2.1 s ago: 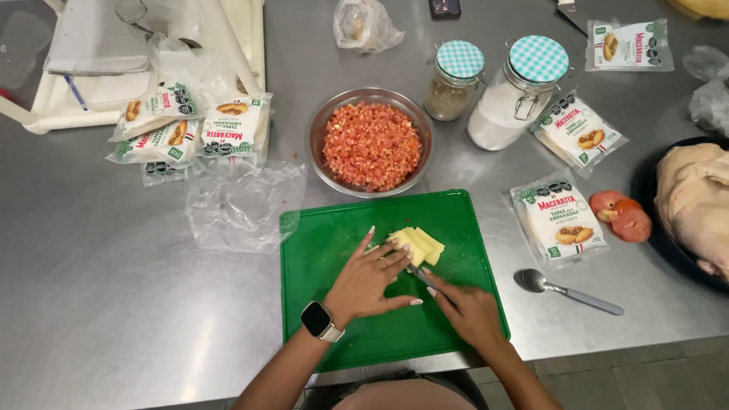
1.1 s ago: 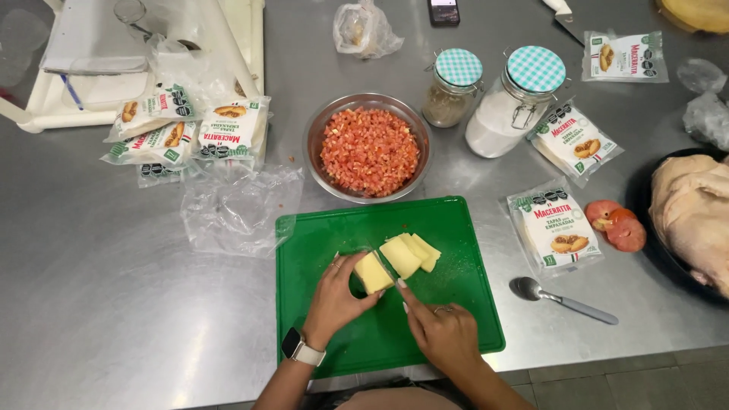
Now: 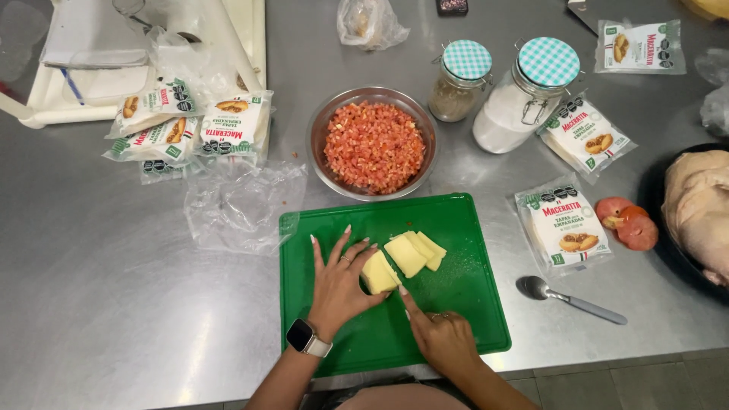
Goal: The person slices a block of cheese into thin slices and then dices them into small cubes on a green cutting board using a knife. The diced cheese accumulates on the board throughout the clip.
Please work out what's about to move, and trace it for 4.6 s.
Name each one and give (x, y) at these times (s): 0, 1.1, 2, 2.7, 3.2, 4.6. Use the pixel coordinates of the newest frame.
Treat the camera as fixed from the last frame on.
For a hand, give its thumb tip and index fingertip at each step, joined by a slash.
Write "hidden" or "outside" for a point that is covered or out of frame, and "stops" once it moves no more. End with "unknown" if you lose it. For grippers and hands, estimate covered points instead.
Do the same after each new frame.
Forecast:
knife with gray handle: (401, 288) (404, 283) (402, 287) (414, 288) (410, 287) (428, 291)
block of yellow cheese: (378, 273) (378, 274) (381, 276) (375, 271) (366, 262) (372, 269)
left hand: (391, 292)/(376, 248) (392, 286)/(373, 251) (389, 290)/(392, 257) (386, 284)/(381, 249) (418, 292)/(400, 253) (383, 293)/(361, 246)
right hand: (414, 317)/(403, 292) (418, 309)/(408, 288) (416, 313)/(404, 292) (434, 313)/(419, 294) (428, 308)/(417, 293) (444, 321)/(443, 294)

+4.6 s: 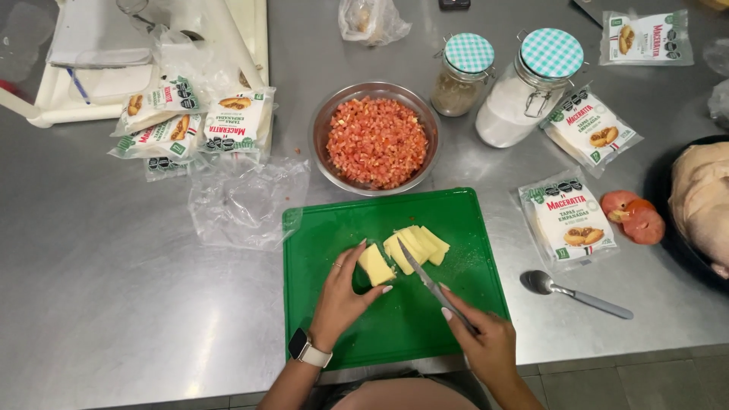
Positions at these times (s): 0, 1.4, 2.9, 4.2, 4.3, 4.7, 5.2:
knife with gray handle: (432, 286) (394, 282) (407, 284) (408, 284) (398, 283) (393, 282) (390, 283)
left hand: (386, 288)/(365, 241) (383, 286)/(370, 237) (381, 282)/(372, 244) (389, 287)/(356, 238) (394, 290)/(355, 239) (382, 294)/(372, 245) (369, 275)/(365, 251)
right hand: (448, 316)/(447, 288) (404, 312)/(397, 287) (425, 309)/(413, 287) (421, 310)/(413, 288) (413, 310)/(402, 289) (411, 310)/(398, 287) (409, 312)/(394, 288)

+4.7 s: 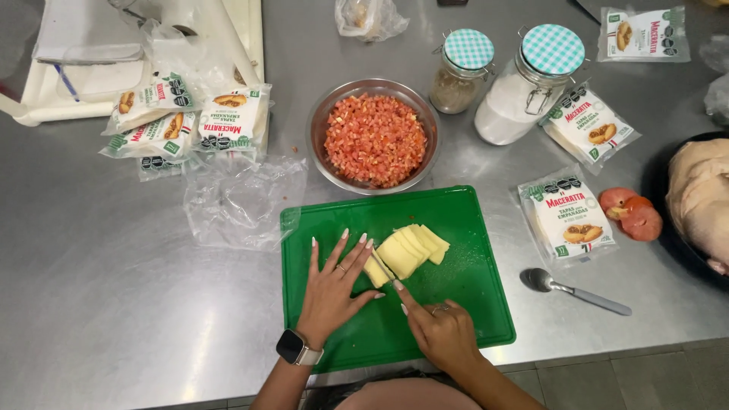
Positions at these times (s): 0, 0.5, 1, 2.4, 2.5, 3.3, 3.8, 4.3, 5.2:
left hand: (382, 293)/(372, 244) (369, 274)/(365, 250) (366, 274)/(368, 244) (393, 302)/(403, 257) (391, 297)/(403, 256) (362, 275)/(370, 271) (358, 262)/(366, 250) (361, 266)/(365, 247) (343, 272)/(368, 245)

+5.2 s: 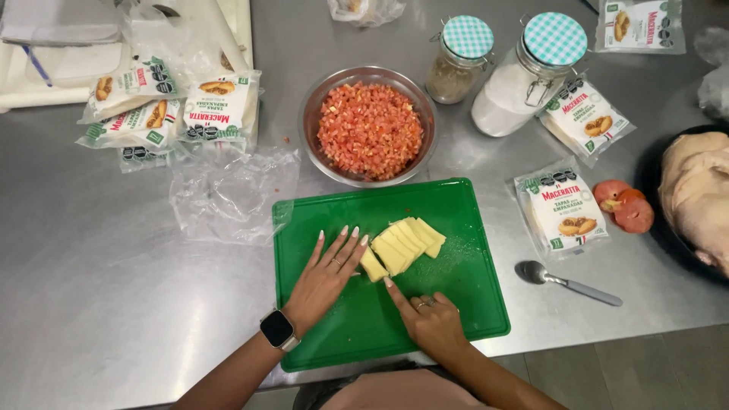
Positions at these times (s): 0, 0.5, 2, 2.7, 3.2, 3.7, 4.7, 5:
knife with gray handle: (386, 279) (393, 279) (413, 303) (388, 283) (387, 282) (385, 282) (387, 280) (391, 279)
left hand: (340, 268)/(365, 241) (344, 277)/(361, 251) (360, 272)/(366, 256) (362, 273)/(372, 262) (362, 270)/(372, 263) (364, 271)/(374, 263) (374, 282)/(386, 260) (370, 288)/(382, 262)
right hand: (412, 298)/(388, 283) (405, 299)/(402, 276) (436, 328)/(426, 311) (410, 306)/(395, 289) (411, 309)/(392, 290) (411, 309)/(391, 289) (399, 309)/(390, 281) (409, 295)/(397, 276)

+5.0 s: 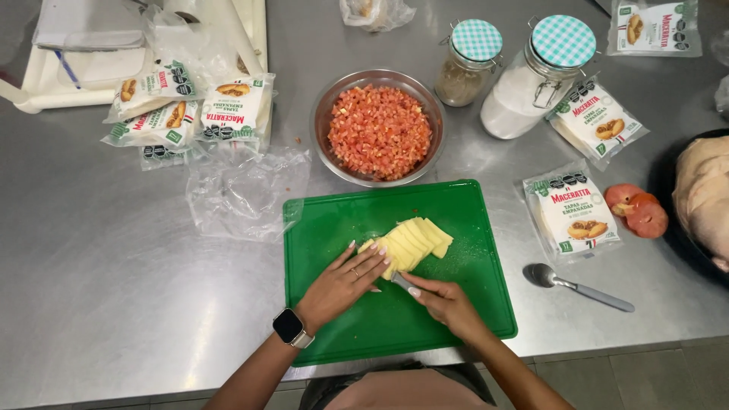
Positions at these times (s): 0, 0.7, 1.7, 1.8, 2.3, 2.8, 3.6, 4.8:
knife with gray handle: (398, 278) (399, 277) (396, 275) (392, 277) (397, 276) (448, 248) (473, 256) (465, 230)
block of yellow cheese: (380, 264) (383, 264) (381, 261) (380, 262) (335, 252) (359, 271) (309, 272) (309, 272)
pile of overlapping cheese slices: (413, 244) (413, 244) (413, 244) (413, 244) (413, 244) (413, 244) (416, 250) (387, 256)
left hand: (376, 286)/(389, 260) (379, 274)/(392, 260) (376, 271)/(391, 258) (374, 272)/(390, 258) (319, 250)/(333, 232) (371, 266)/(371, 259) (444, 263)/(437, 221) (354, 291)/(397, 231)
right hand: (415, 294)/(404, 275) (414, 294)/(405, 274) (410, 297)/(398, 277) (415, 298)/(396, 281) (416, 300)/(409, 280) (455, 284)/(466, 254) (488, 285)/(486, 259) (388, 280)/(400, 232)

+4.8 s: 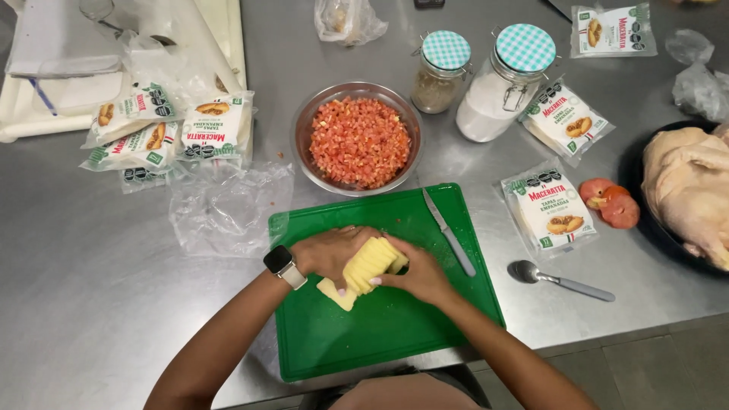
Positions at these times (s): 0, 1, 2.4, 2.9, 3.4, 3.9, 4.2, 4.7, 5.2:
knife with gray handle: (449, 232) (449, 232) (443, 227) (435, 248) (415, 256) (414, 262) (418, 264) (425, 246) (421, 253)
pile of overlapping cheese slices: (372, 263) (329, 249) (319, 247) stops
small stack of cheese slices: hidden (363, 232) (395, 255) (401, 252) (400, 254) (400, 254) (400, 255) (397, 249) (406, 257)
left hand: (342, 299)/(381, 237) (336, 275)/(326, 234) (382, 268)/(387, 258) (388, 266)/(399, 259) (391, 264)/(397, 258) (385, 266)/(401, 255) (388, 266)/(402, 254) (402, 278)/(411, 265) (409, 250)/(417, 246)
right hand: (375, 286)/(384, 238) (372, 235)/(372, 216) (443, 246)/(447, 220) (442, 276)/(438, 251) (437, 283)/(415, 256) (446, 294)/(417, 265) (444, 297)/(424, 271) (432, 262)/(424, 237) (439, 279)/(421, 259)

